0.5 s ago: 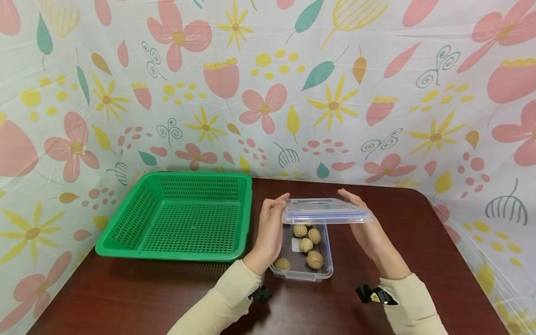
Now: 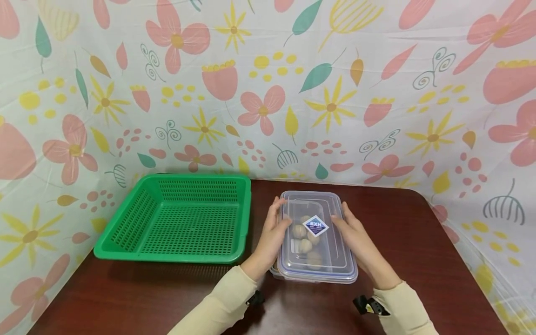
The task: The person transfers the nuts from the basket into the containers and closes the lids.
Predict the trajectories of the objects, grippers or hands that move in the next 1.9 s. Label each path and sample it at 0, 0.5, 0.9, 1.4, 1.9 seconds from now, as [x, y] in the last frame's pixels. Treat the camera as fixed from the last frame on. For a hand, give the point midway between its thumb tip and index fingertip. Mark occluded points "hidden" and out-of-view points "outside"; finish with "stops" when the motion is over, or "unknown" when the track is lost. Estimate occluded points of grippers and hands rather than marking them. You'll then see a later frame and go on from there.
clear plastic lid with blue seal: [316, 234] [304, 238] [301, 237] [301, 237] hidden
left hand: [295, 209] [288, 214] [286, 214] [283, 217] unknown
right hand: [346, 208] [336, 214] unknown

